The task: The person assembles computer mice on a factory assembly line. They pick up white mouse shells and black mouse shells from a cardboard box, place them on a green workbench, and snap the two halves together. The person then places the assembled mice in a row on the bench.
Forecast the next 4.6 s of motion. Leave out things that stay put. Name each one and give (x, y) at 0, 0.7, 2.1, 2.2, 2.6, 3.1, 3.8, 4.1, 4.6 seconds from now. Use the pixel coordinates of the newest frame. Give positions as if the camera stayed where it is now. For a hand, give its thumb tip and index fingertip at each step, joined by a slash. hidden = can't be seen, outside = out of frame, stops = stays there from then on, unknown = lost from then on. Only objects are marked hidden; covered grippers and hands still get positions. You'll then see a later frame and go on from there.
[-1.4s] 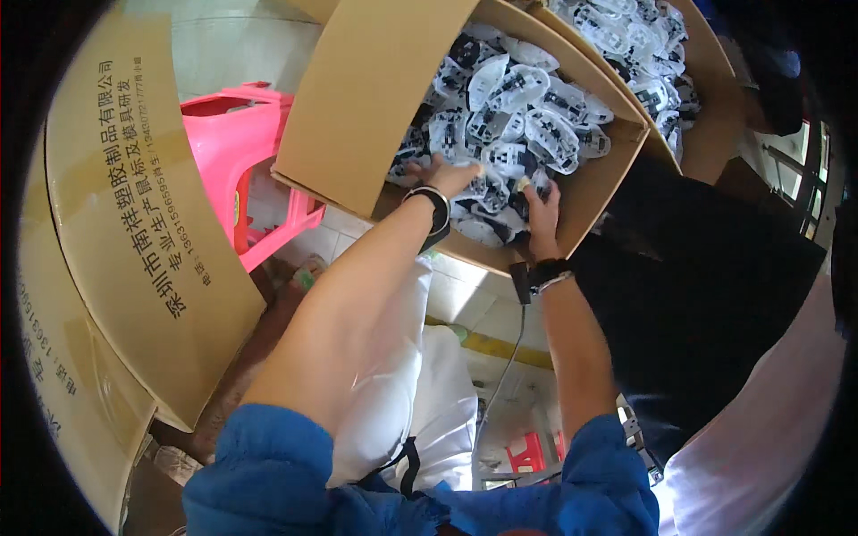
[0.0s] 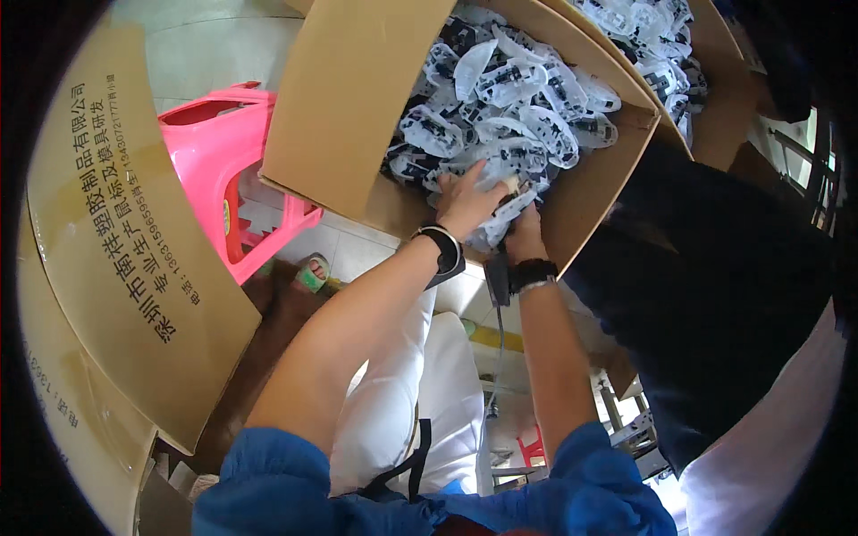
bunch of white mouse shells: (501, 190) (506, 198) (601, 521) (612, 532) (701, 499) (805, 342) (816, 334) stops
left hand: (505, 182)/(477, 156) (516, 183)/(487, 169) outside outside outside/(695, 522) (814, 402)/(818, 385) (789, 431)/(787, 428) (719, 501)/(718, 495) (562, 518)/(568, 510)
right hand: (519, 184)/(506, 181) (516, 191)/(499, 184) outside outside (686, 523)/(706, 510) (787, 393)/(796, 372) outside outside outside

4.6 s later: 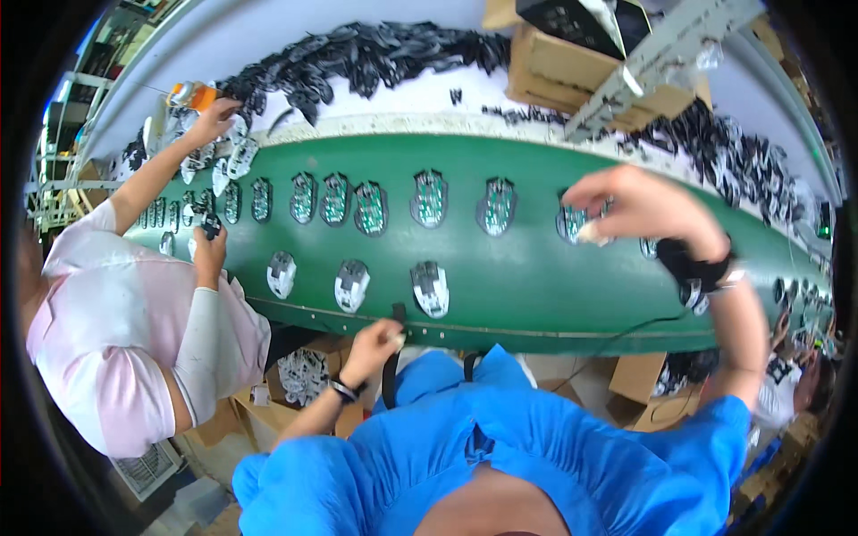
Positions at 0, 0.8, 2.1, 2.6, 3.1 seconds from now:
white and black mouse shell: (429, 288) (429, 288) (396, 256) (395, 257) (386, 259)
small black plastic mouse piece: hidden hidden (476, 83) (464, 99) (473, 276)
left hand: (394, 341)/(393, 331) (396, 108)/(375, 77) (403, 288)/(413, 264) (409, 274)/(385, 247) (391, 253)/(389, 243)
right hand: (596, 224)/(573, 191) (405, 59)/(411, 45) (487, 96)/(479, 88) (478, 111)/(477, 104) (485, 286)/(487, 272)

